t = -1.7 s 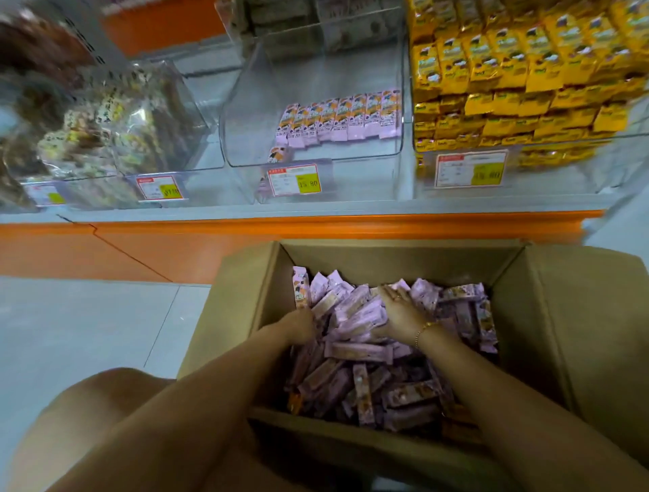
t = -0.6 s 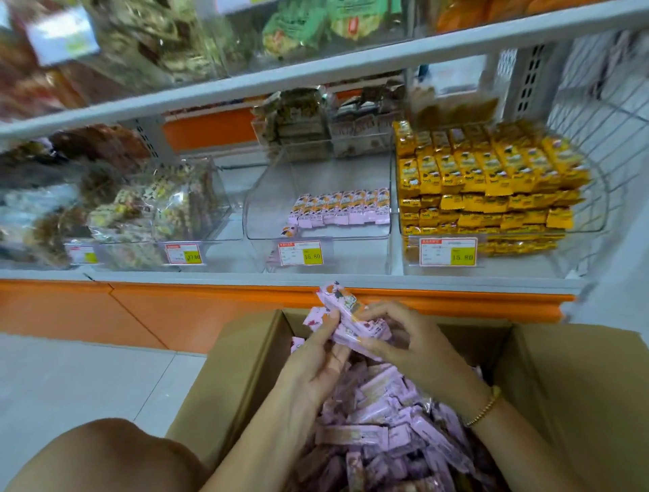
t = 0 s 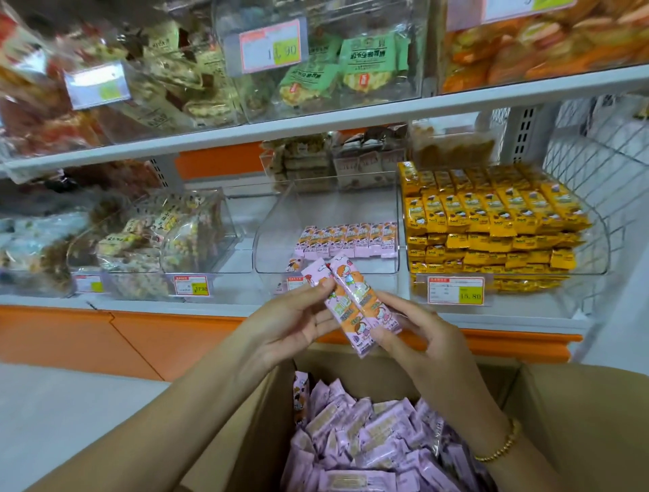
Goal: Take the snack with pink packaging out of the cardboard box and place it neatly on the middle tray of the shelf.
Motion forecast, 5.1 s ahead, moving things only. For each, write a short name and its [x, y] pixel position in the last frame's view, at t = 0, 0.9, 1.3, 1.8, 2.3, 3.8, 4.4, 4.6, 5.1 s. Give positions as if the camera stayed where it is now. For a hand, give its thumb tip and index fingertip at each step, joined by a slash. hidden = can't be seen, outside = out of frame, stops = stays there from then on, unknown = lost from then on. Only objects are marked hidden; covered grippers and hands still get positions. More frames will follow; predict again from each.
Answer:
pair of pink snack packets: [351, 302] [335, 263] [307, 265] stops
pink snack packet: hidden hidden hidden hidden hidden [340, 376] [335, 345] [309, 348] [327, 378]
pink snack packet: hidden hidden hidden hidden hidden [354, 400] [375, 359] [388, 342] [370, 378]
left hand: [336, 282]/[351, 281] [280, 275]/[285, 262] [277, 273]/[283, 247] [266, 362]/[267, 362] [261, 433]/[251, 413] [331, 398]/[332, 387] [328, 376]/[337, 367] [316, 355]/[311, 343] [336, 357]/[347, 366]
right hand: [371, 330]/[371, 290] [328, 263]/[341, 260] [311, 266]/[317, 271] [293, 299]/[302, 301] outside/[363, 466] [357, 368]/[349, 373] [385, 346]/[382, 338] [405, 333]/[400, 319] [369, 363]/[363, 352]

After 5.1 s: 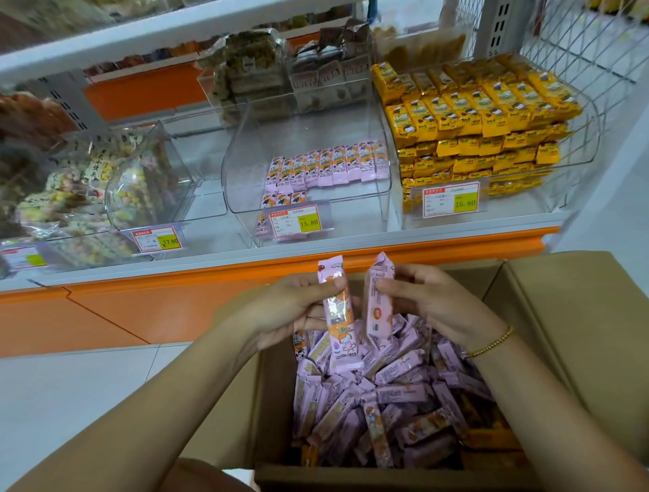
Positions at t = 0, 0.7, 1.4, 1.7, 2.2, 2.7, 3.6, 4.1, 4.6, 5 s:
pink snack packet: [338, 307] [336, 310] [325, 297] [322, 301] [324, 294] [309, 213] [305, 192] [310, 196] stops
pink snack packet: [379, 299] [360, 304] [366, 283] [346, 276] [344, 273] [328, 202] [320, 195] [326, 195] stops
left hand: [345, 285]/[354, 293] [346, 287]/[355, 290] [331, 267]/[338, 276] [331, 267]/[343, 275] [338, 272]/[344, 271] [315, 200]/[323, 200] [280, 223]/[278, 194] [274, 225]/[278, 190] [271, 232]/[272, 195] [277, 296]/[279, 282]
right hand: [379, 286]/[367, 277] [369, 290]/[364, 281] [368, 288]/[350, 268] [348, 321]/[336, 304] [344, 300]/[339, 283] [315, 246]/[329, 189] [318, 196]/[326, 197] unknown

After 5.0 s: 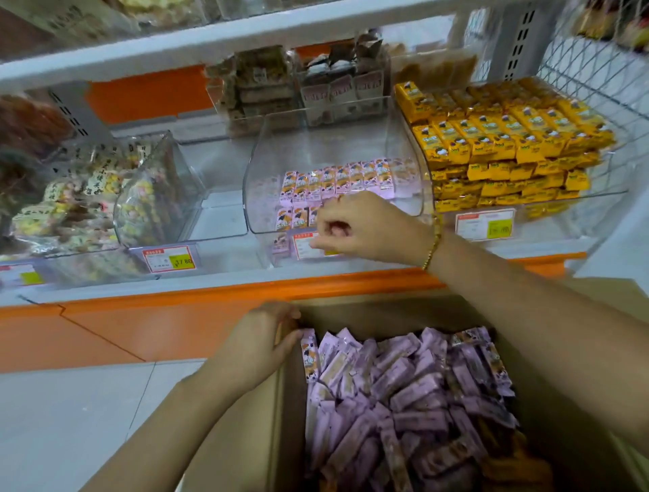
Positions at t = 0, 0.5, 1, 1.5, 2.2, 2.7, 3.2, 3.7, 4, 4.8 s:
pair of pink snack packets: hidden hidden [349, 357] [378, 363] [399, 344] [396, 319] [353, 223] [353, 165] [380, 213] [375, 218]
left hand: [301, 327]/[303, 310] [292, 400]/[278, 368] [298, 396]/[280, 367] [298, 394]/[278, 380] [385, 369]/[378, 346] [406, 349]/[395, 331] [363, 250]/[351, 250] [349, 247]/[336, 209] [349, 249]/[332, 196] [327, 294]/[329, 260]
right hand: [311, 242]/[331, 243] [362, 386]/[351, 352] [363, 386]/[340, 364] [372, 371]/[365, 352] [404, 351]/[397, 333] [417, 311]/[407, 283] [344, 234]/[372, 210] [339, 164]/[355, 174] [358, 202]/[379, 198] [353, 216]/[377, 229]

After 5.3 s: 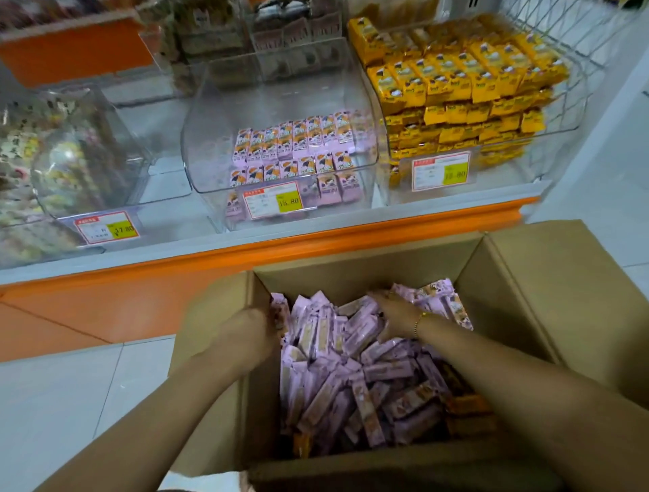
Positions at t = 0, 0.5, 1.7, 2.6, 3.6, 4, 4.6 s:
pink snack packet: hidden [360, 321] [335, 217] [275, 158] hidden hidden hidden
pink snack packet: hidden [366, 307] [370, 207] [370, 88] [350, 74] [349, 125] [354, 162]
left hand: [277, 328]/[267, 319] [268, 311]/[269, 297] [335, 235]/[338, 225] [269, 157]/[261, 168] [353, 181]/[347, 167] [345, 180]/[345, 148] [351, 148]/[355, 151]
right hand: [376, 342]/[366, 288] [370, 329]/[372, 297] [380, 243]/[387, 212] [379, 102]/[388, 76] [366, 76]/[342, 53] [349, 123]/[341, 115] [351, 150]/[345, 152]

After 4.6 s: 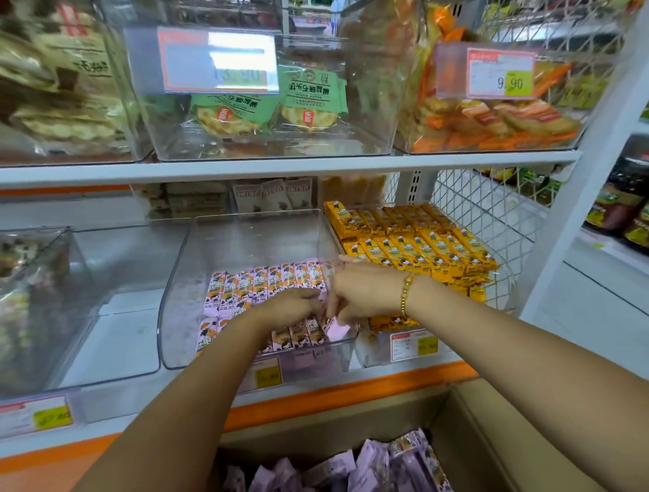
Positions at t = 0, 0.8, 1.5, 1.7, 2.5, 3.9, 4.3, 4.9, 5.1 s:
pink snack packet: [336, 327] [332, 316] [327, 306] [331, 312] [327, 319] [226, 277] [218, 275] [218, 287] [218, 287]
left hand: [329, 307]/[330, 304] [335, 326]/[322, 291] [340, 293]/[314, 288] [342, 305]/[321, 284] [320, 341]/[325, 299] [222, 296]/[215, 275] [238, 304]/[229, 293] [285, 405]/[275, 437] outside
right hand: [333, 317]/[326, 315] [348, 293]/[343, 263] [355, 287]/[351, 272] [357, 288]/[350, 273] [362, 291]/[353, 274] [343, 298]/[340, 280] [348, 294]/[341, 276] [360, 417]/[354, 414] [381, 483]/[369, 462]

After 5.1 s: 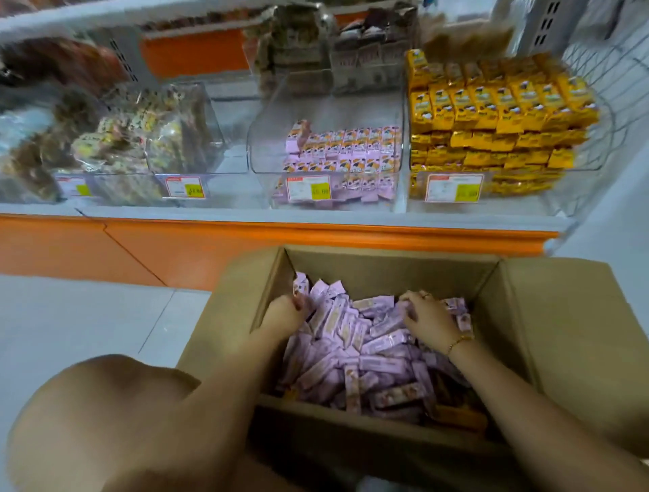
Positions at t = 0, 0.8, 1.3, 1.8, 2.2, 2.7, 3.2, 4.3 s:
pink snack packet: hidden [322, 318] [340, 264] [360, 206] [345, 189] [347, 224] [317, 190] [318, 123]
pink snack packet: hidden [385, 352] [392, 284] [409, 230] [396, 202] [378, 242] [403, 155] [331, 121]
left hand: [316, 308]/[303, 321] [319, 329]/[316, 326] [327, 283]/[334, 261] [346, 220]/[354, 203] [328, 198]/[340, 192] [361, 204]/[369, 221] [316, 173]/[323, 181] [253, 145]/[249, 131]
right hand: [404, 313]/[400, 300] [392, 353]/[401, 343] [405, 288]/[394, 269] [443, 241]/[434, 211] [433, 216]/[427, 181] [387, 234]/[376, 201] [418, 166]/[428, 132] [314, 135]/[339, 135]

